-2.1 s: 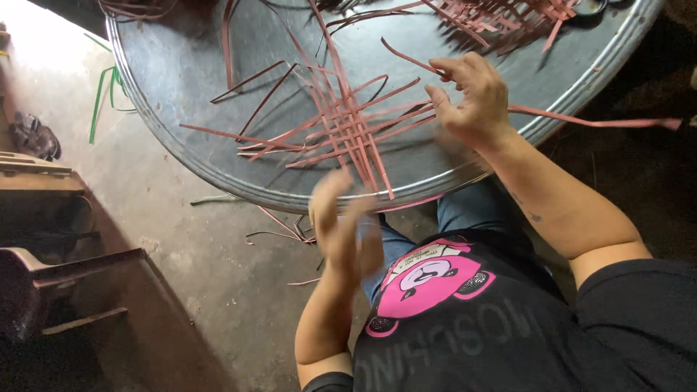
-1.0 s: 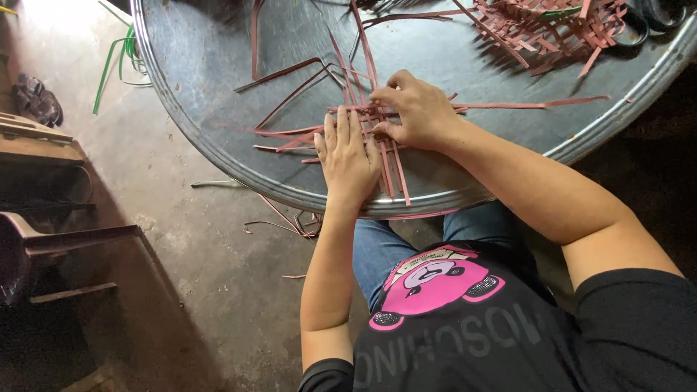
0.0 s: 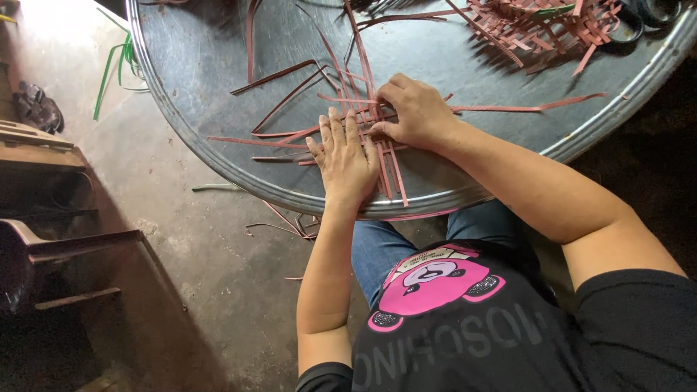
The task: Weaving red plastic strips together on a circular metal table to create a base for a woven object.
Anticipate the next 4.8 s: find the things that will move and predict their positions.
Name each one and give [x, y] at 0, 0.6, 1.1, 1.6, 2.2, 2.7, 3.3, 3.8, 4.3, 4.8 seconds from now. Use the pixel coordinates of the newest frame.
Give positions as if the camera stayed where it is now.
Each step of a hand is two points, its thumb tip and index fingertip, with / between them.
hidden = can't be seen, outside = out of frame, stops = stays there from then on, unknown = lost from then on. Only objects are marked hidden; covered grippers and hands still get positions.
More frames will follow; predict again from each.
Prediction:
long red plastic strip: [463, 108] [466, 108] [478, 108] [483, 109] [499, 101] [512, 76] [501, 68] [488, 73] [479, 68] [473, 70]
left hand: [368, 141]/[351, 113] [369, 147]/[361, 109] [374, 133]/[368, 106] [378, 130]/[368, 104] [381, 128]/[379, 99] [390, 132]/[366, 97] stops
right hand: [371, 130]/[379, 101] [382, 126]/[370, 99] [379, 135]/[373, 106] [381, 138]/[371, 104] [389, 86]/[391, 76] [429, 58]/[421, 54] [402, 57]/[407, 59] [396, 58]/[401, 57] [390, 50]/[399, 51] [381, 54]/[385, 59]

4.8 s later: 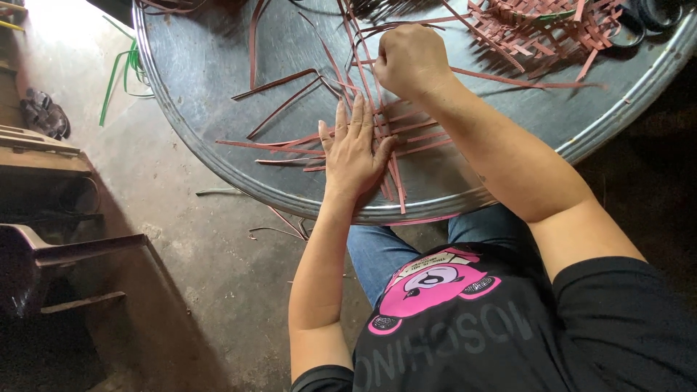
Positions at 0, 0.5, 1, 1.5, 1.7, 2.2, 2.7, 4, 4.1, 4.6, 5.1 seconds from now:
long red plastic strip: [475, 75] [491, 77] [495, 71] [488, 90] [491, 81] [489, 74] [494, 72] [490, 68] [490, 69] [497, 76] [497, 75]
right hand: [384, 60]/[387, 65] [395, 75]/[385, 78] [397, 82]/[386, 88] [383, 87]/[374, 90] [392, 86]/[377, 93] [393, 88]/[381, 97] [389, 88]/[380, 96] [371, 106]/[355, 99] [367, 106]/[360, 96] [362, 96]/[362, 90] [365, 94]/[362, 83]

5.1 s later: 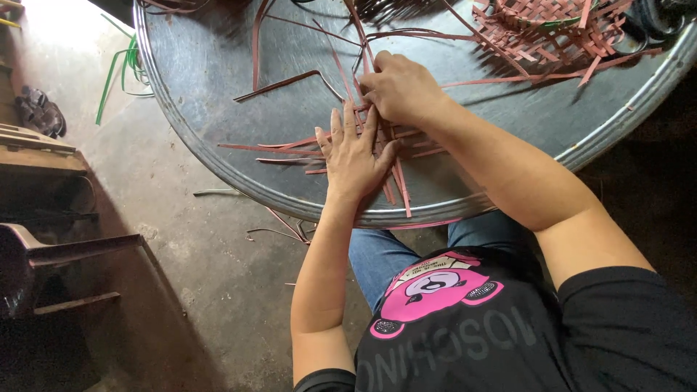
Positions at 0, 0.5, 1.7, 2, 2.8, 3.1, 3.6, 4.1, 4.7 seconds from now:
long red plastic strip: [501, 79] [504, 80] [522, 124] [516, 114] [498, 86] [500, 91] [506, 97] [505, 79] [511, 79]
right hand: [368, 96]/[365, 85] [372, 97]/[369, 103] [370, 76]/[364, 85] [369, 88]/[359, 90] [377, 81]/[376, 82] [379, 81]/[378, 81] [376, 80]/[377, 79] [369, 80]/[364, 73] [403, 86]/[405, 85]

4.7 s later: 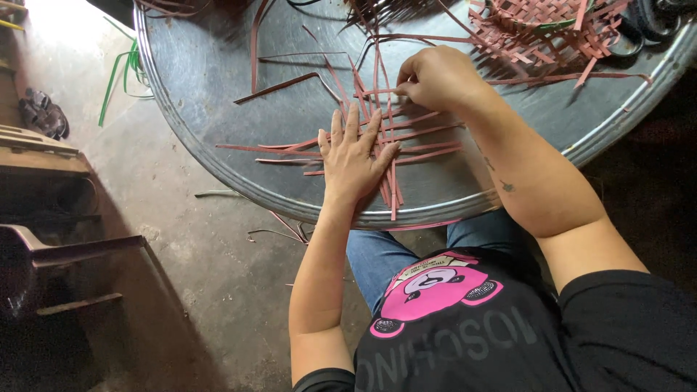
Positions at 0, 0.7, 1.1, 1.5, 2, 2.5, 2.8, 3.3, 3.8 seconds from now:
long red plastic strip: [506, 82] [498, 82] [495, 81] [495, 83] [492, 89] [484, 91] stops
woven red strip base: [376, 136] [371, 137] [373, 135] [373, 135] [372, 135] [366, 141] [366, 141] [359, 147] [360, 147]
left hand: [397, 145]/[380, 111] [395, 147]/[370, 111] [396, 147]/[371, 112] [397, 147]/[372, 112] [398, 149]/[376, 114] [356, 135]/[325, 113] [322, 139]/[315, 121] [339, 150]/[328, 133] [343, 149]/[332, 126]
right hand: [399, 89]/[402, 88] [395, 91]/[392, 89] [387, 86]/[385, 85] [397, 94]/[392, 99] [390, 99]/[393, 102] [364, 82]/[369, 81] [361, 112]/[360, 106] [366, 153]/[353, 108] [367, 154]/[352, 109]

